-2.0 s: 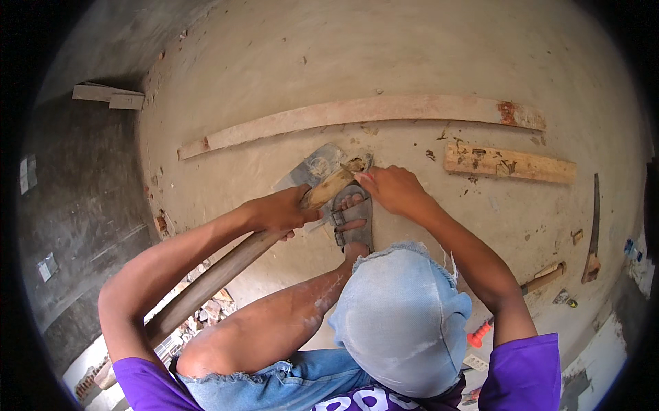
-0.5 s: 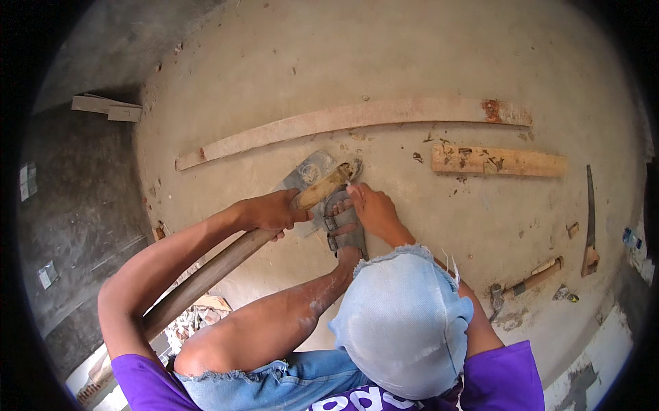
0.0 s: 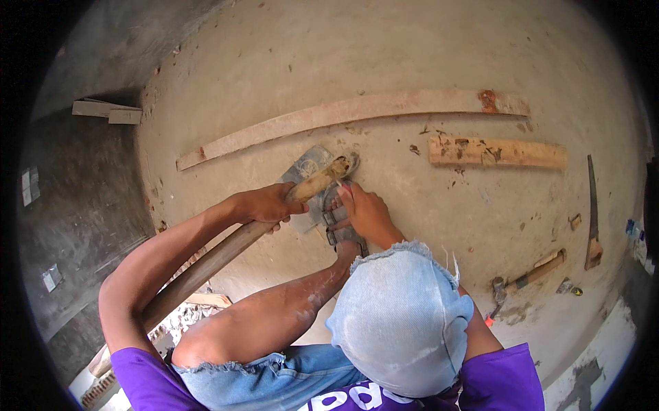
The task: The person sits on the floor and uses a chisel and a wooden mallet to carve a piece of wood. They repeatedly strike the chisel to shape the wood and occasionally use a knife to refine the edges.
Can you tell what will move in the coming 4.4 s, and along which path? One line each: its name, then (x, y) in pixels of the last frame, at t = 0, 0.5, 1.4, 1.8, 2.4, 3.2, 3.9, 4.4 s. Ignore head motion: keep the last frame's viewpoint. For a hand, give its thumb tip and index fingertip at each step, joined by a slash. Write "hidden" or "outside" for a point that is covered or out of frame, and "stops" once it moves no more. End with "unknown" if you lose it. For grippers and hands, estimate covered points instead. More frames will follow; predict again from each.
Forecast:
red utility knife: (345, 190) (347, 181) (349, 186) (367, 182) (364, 183) (341, 192) (344, 189) (342, 195)
left hand: (310, 208)/(300, 202) (308, 208)/(300, 201) (308, 210)/(299, 204) (299, 218)/(290, 212) stops
right hand: (341, 191)/(352, 198) (343, 178)/(353, 187) (346, 190)/(355, 195) (349, 181)/(361, 184) (347, 183)/(360, 187) (331, 196)/(338, 199) (332, 194)/(340, 198) (331, 201)/(339, 203)

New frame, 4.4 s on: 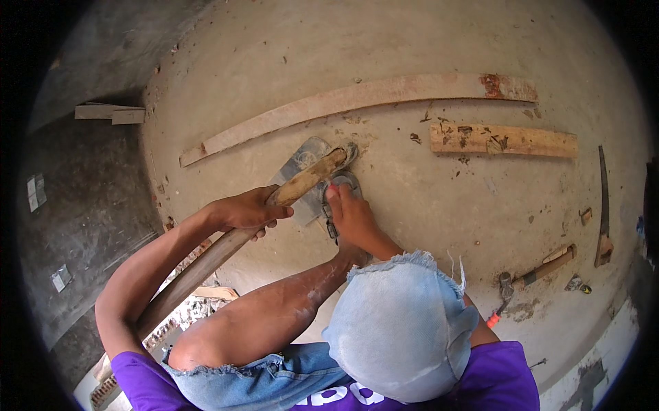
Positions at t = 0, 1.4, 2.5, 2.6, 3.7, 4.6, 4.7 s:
long wooden hoe handle: (216, 254) (216, 253) (164, 273) (159, 271) (165, 303) (134, 253) (127, 265)
red utility knife: (333, 189) hidden (477, 207) stops
metal hoe blade: (307, 171) (299, 176) (264, 224) (264, 224) (283, 210) (284, 195) (292, 192)
left hand: (294, 216)/(285, 209) (304, 210)/(299, 204) (206, 299)/(196, 269) (167, 290)/(156, 255) (161, 289)/(170, 288) (154, 274)/(164, 259) (139, 282)/(150, 264)
right hand: (329, 194)/(339, 196) (464, 242)/(466, 245) (490, 78)/(489, 66) (437, 74)/(425, 61) (360, 149)/(342, 134) (395, 60)/(351, 30) (394, 19)/outside

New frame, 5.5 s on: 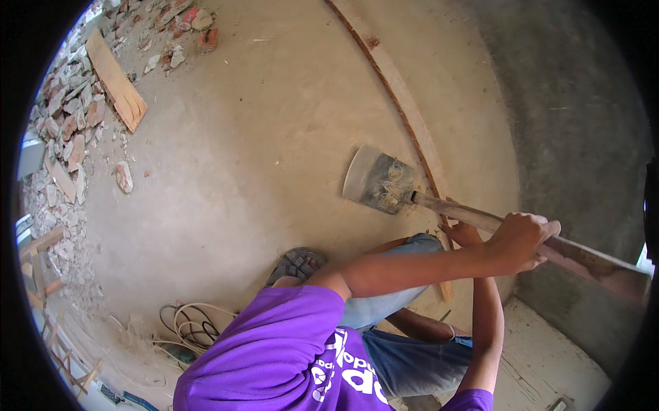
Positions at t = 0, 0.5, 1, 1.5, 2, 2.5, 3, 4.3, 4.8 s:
long wooden hoe handle: (515, 232) (463, 63) (431, 179) (392, 222) (396, 237) (387, 227) (412, 237) stops
red utility knife: (410, 282) (410, 282) (410, 282) (410, 282) (410, 282) (412, 282) (438, 258) stops
left hand: (540, 259)/(545, 238) outside (349, 49)/(345, 54) (296, 143)/(297, 154) (413, 248)/(420, 231) (413, 249)/(409, 233) (405, 243)/(408, 228) (404, 246)/(405, 231) (405, 245)/(404, 233)
right hand: (441, 227)/(450, 203) (475, 220)/(470, 209) (499, 252)/(482, 252) (451, 260)/(451, 252) (437, 255)/(442, 250) (404, 283)/(409, 282) (435, 257)/(424, 261) (430, 256)/(419, 264) (432, 256)/(419, 263)

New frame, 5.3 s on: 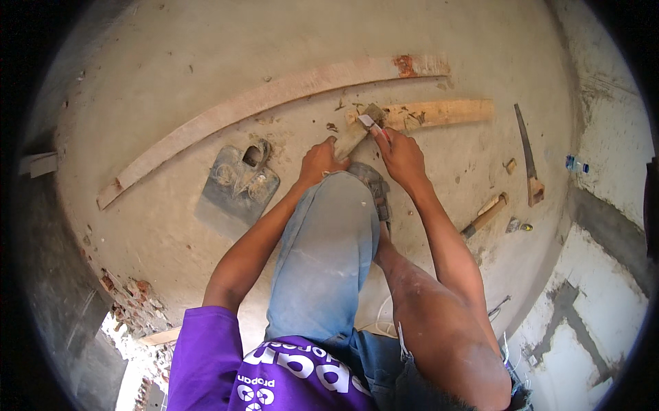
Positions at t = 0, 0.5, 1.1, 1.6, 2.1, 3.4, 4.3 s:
red utility knife: (376, 129) (420, 127) (429, 191) (420, 173) (392, 143) (371, 141) (402, 118)
left hand: (348, 160)/(334, 145) (353, 151)/(340, 127) (354, 141)/(355, 115) (353, 137)/(336, 119) (354, 153)/(339, 135) (356, 160)/(343, 139) (354, 156)/(344, 139)
right hand: (374, 129)/(382, 142) (417, 128)/(414, 141) (423, 188)/(419, 195) (411, 174)/(409, 181) (391, 143)/(395, 151) (374, 145)/(387, 154) (398, 124)/(402, 123)

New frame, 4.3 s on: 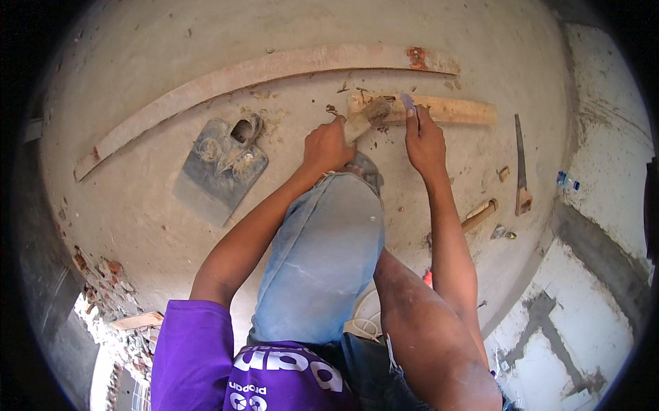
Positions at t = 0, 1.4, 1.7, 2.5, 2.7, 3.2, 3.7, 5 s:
red utility knife: (411, 111) (378, 127) (385, 123) (379, 128) (380, 128) (382, 124) (382, 128) (416, 105)
right hand: (402, 117)/(405, 118) (380, 124)/(386, 135) (384, 120)/(386, 132) (378, 128)/(382, 137) (379, 126)/(385, 138) (383, 121)/(385, 132) (381, 126)/(383, 139) (402, 123)/(406, 121)

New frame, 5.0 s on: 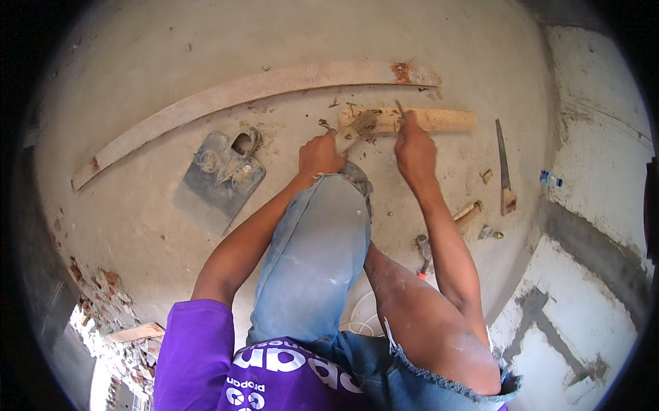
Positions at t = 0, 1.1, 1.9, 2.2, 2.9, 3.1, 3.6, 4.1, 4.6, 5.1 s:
red utility knife: (402, 115) (368, 135) (375, 127) (373, 128) (372, 130) (372, 134) (372, 132) (369, 138) stops
right hand: (388, 132)/(393, 130) (368, 134)/(371, 142) (371, 128)/(376, 138) (373, 127)/(375, 135) (373, 130)/(375, 138) (371, 133)/(373, 144) (371, 130)/(373, 138) (368, 134)/(372, 140) stops

